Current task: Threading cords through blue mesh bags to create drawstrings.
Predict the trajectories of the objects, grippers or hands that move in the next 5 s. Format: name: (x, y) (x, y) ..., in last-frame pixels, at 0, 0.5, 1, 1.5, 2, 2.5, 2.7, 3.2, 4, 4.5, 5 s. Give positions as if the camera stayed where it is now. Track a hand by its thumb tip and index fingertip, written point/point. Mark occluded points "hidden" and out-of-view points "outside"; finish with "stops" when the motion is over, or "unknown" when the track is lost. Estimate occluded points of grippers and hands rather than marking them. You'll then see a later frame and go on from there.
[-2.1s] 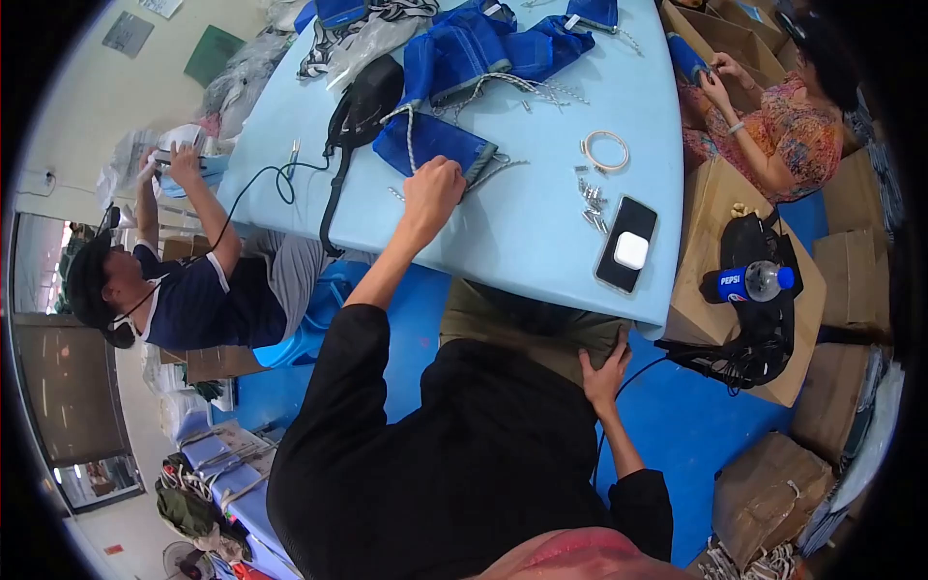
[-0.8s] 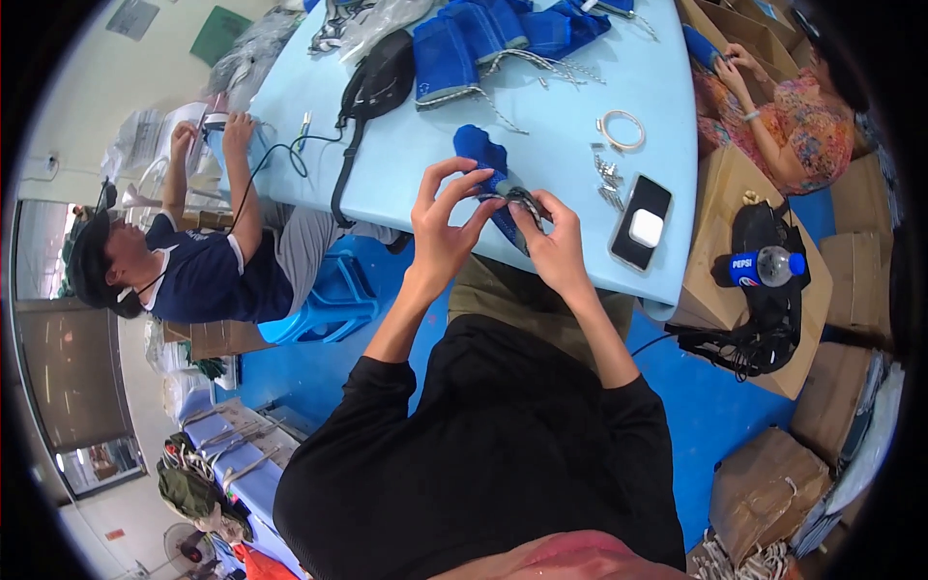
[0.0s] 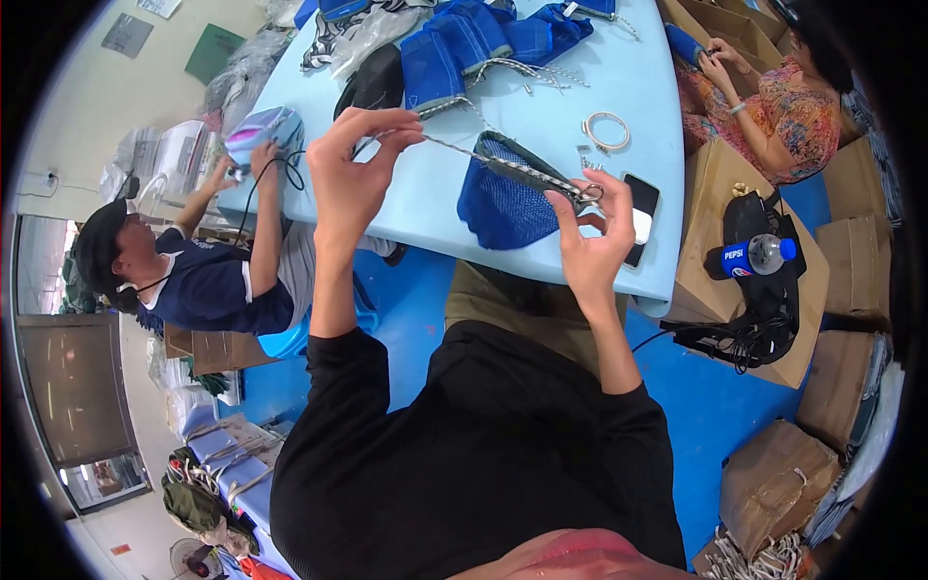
blue mesh bag with striped drawstring: (510, 199) (518, 251) (523, 297) (537, 316) (507, 309) (516, 318) (518, 314) (510, 314) (511, 313) (507, 314) (517, 317)
left hand: (406, 137)/(414, 122) (438, 168)/(425, 100) (513, 263)/(529, 234) (523, 259)/(535, 264) (455, 223)/(482, 222) (466, 221)/(479, 206) (443, 211)/(463, 206) (427, 188)/(446, 182) (429, 190)/(452, 177) (417, 192)/(438, 188) (404, 194)/(404, 205)
right hand: (551, 192)/(581, 174) (558, 217)/(573, 214) (521, 273)/(527, 266) (547, 274)/(552, 263) (529, 324)/(530, 299) (535, 321)/(527, 277) (539, 324)/(528, 287) (540, 335)/(528, 293) (535, 335)/(524, 294) (542, 340)/(529, 298) (544, 361)/(535, 317)

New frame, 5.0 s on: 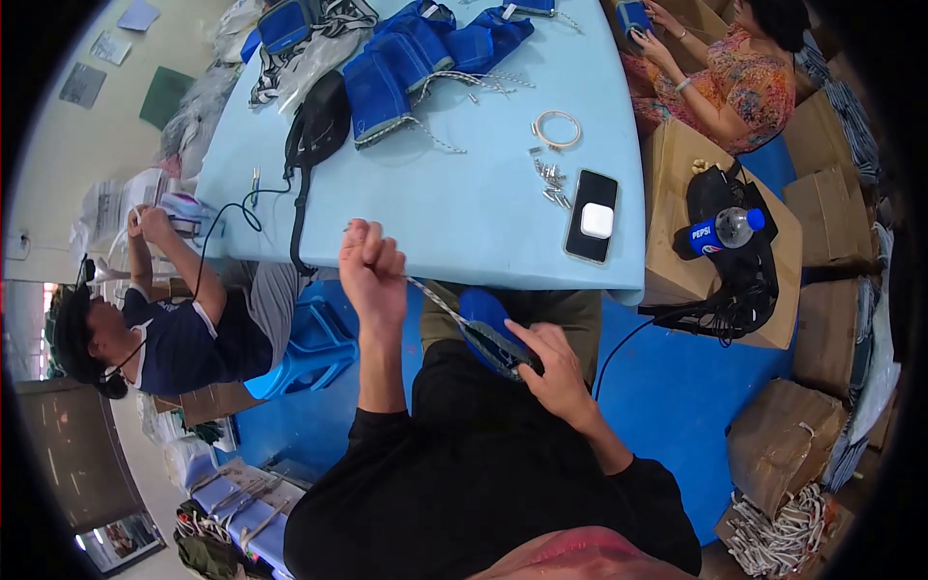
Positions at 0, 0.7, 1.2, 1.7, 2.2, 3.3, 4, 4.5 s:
blue mesh bag with striped drawstring: (490, 331) (490, 362) (494, 374) (517, 369) (524, 369) (519, 375) stops
small metal cord lock: hidden hidden hidden hidden (542, 193) (538, 307) (538, 313) (529, 312)
left hand: (360, 226)/(362, 237) (462, 238)/(469, 257) (514, 264)/(526, 281) (546, 206)/(543, 191) (547, 198)/(541, 189) (536, 318)/(540, 310) (533, 317)/(547, 299) (522, 310)/(535, 297)
right hand: (525, 369)/(509, 327) (495, 349)/(487, 333) (520, 285)/(501, 280) (564, 299)/(547, 312) (575, 307)/(560, 317) (547, 305)/(533, 313) (559, 304)/(534, 313) (542, 313)/(535, 318)

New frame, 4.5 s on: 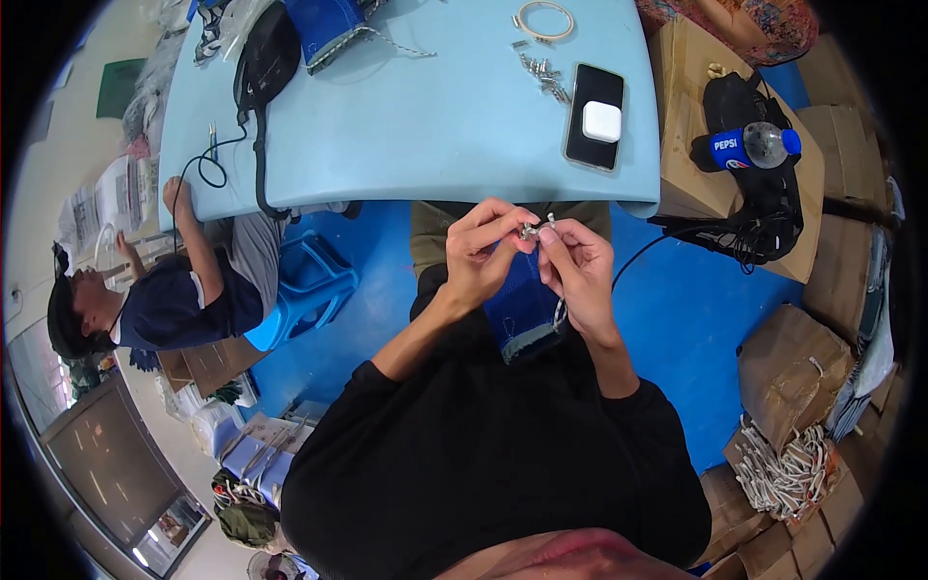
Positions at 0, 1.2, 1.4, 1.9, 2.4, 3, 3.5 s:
small metal cord lock: (528, 232) (527, 240) (528, 240) (536, 257) (529, 262) (521, 269) (522, 268)
left hand: (519, 229)/(533, 214) (530, 247)/(538, 227) (531, 242)/(537, 224) (535, 255)/(547, 241) (528, 262)/(544, 252) (520, 270)/(536, 258) (520, 277)/(534, 258)
right hand: (542, 232)/(535, 238) (542, 247)/(540, 233) (537, 254)/(530, 245) (540, 268)/(538, 255) (534, 271)/(538, 258) (530, 276)/(539, 257) (525, 277)/(543, 269)

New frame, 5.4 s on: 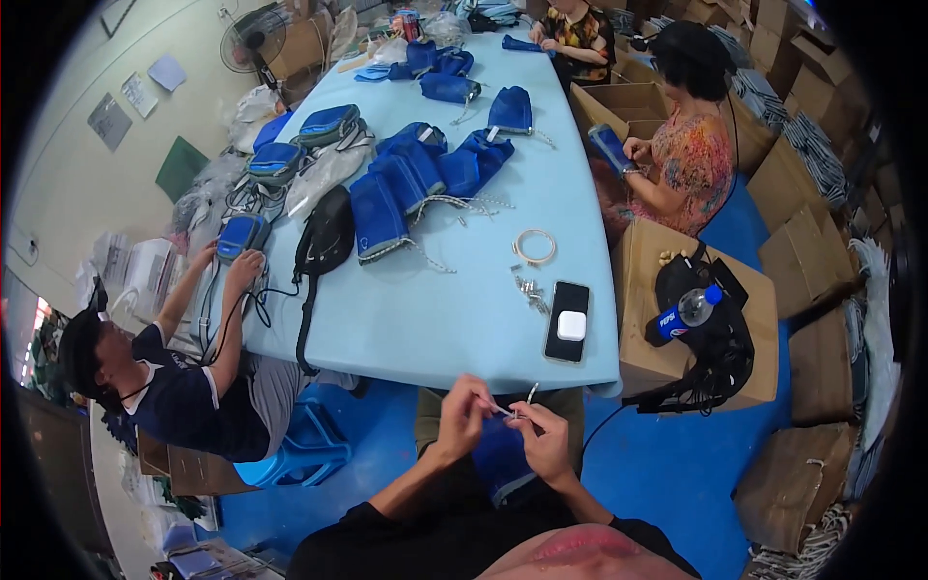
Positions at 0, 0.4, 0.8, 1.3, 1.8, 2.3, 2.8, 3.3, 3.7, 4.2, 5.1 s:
blue mesh bag with striped drawstring: (502, 458) (499, 452) (495, 437) (509, 449) (508, 451) (507, 450) (504, 441) (528, 427) (528, 423) (523, 428) (517, 419)
small metal cord lock: (515, 416) (504, 412) (500, 429) (509, 417) (509, 422) (514, 414) (519, 425) (496, 440) (498, 433) (504, 425) (497, 423)
left hand: (483, 396)/(487, 398) (489, 398)/(495, 383) (439, 369)/(453, 371) (503, 420)/(504, 397) (514, 432)/(519, 415) (514, 421)/(519, 405) (508, 428)/(510, 418) (496, 448)/(491, 440) (498, 439)/(489, 423) (506, 433)/(500, 425) (498, 427)/(487, 427)
right hand: (516, 417)/(511, 407) (513, 415)/(508, 404) (502, 432)/(500, 420) (507, 424)/(508, 402) (506, 428)/(522, 392) (514, 424)/(537, 377) (526, 421)/(522, 414) (512, 442)/(507, 446) (510, 438)/(507, 439) (515, 429)/(513, 429) (512, 428)/(512, 425)

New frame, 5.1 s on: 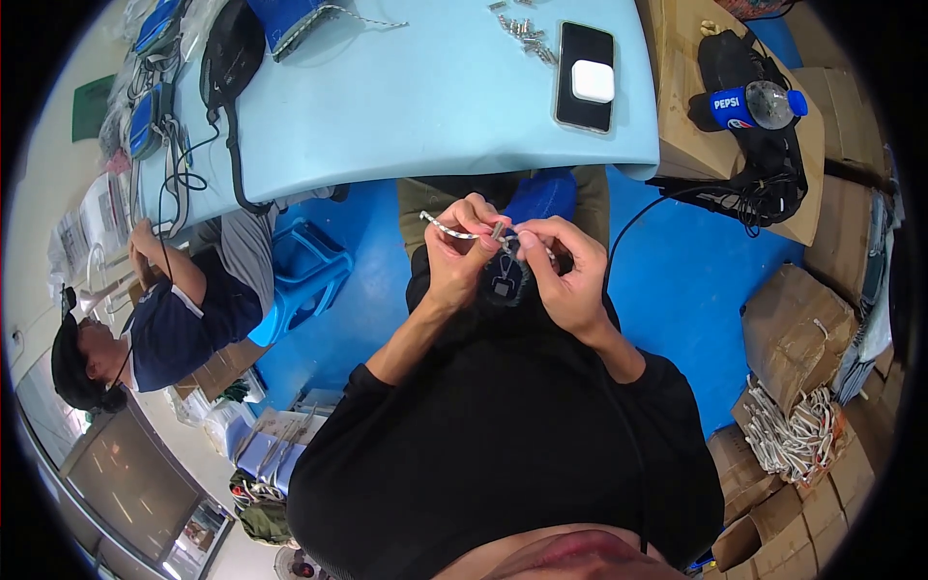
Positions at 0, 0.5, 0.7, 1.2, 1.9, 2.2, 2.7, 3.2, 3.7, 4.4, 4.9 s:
blue mesh bag with striped drawstring: (526, 225) (539, 214) (544, 206) (541, 206) (536, 203) (535, 202) (534, 202) (515, 206) stops
left hand: (500, 239)/(484, 237) (485, 234)/(467, 231) (487, 233)/(467, 229) (489, 229)/(470, 227) (490, 228)/(473, 229) (497, 231)/(479, 230) (499, 231)/(481, 230) (506, 228)/(487, 230) (502, 232)/(485, 231) (507, 236)/(492, 245) (507, 240)/(496, 251)
right hand: (520, 237)/(520, 233) (516, 232)/(519, 224) (511, 237)/(516, 230) (509, 238)/(521, 232) (508, 236)/(517, 222) (508, 232)/(521, 212) (513, 234)/(516, 213) (513, 230)/(540, 186) (509, 236)/(522, 217) (514, 237)/(548, 226) (515, 241)/(534, 225)

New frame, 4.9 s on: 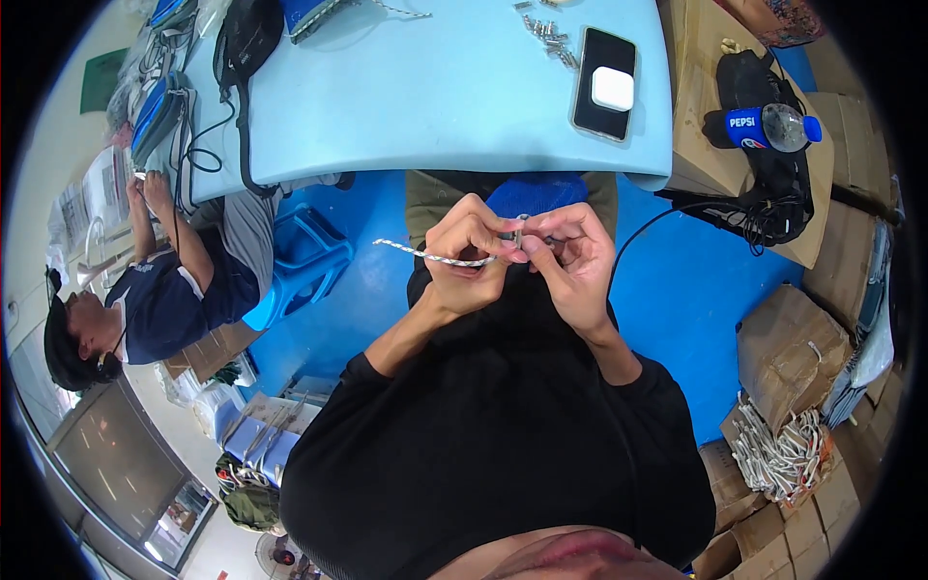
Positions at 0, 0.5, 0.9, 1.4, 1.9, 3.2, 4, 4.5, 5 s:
blue mesh bag with striped drawstring: (532, 203) (528, 206) (532, 212) (538, 207) (538, 206) (540, 200) (535, 202) (517, 216) (499, 219)
small metal cord lock: (518, 239) (518, 247) (517, 255) (518, 247) (517, 253) (522, 230) (523, 217) hidden hidden
left hand: (516, 238)/(505, 249) (519, 249)/(505, 259) (522, 260)/(506, 267) (514, 248)/(504, 258) (522, 256)/(498, 264) (520, 240)/(512, 232) (517, 217)/(517, 217) (511, 197)/(511, 196) (452, 167)/(462, 168)
right hand: (524, 240)/(545, 226) (526, 251)/(547, 242) (524, 254)/(542, 247) (530, 251)/(533, 222) (528, 254)/(551, 231) (522, 247)/(524, 221) (520, 220)/(530, 208) (520, 202)/(519, 197) (526, 194)/(524, 179)

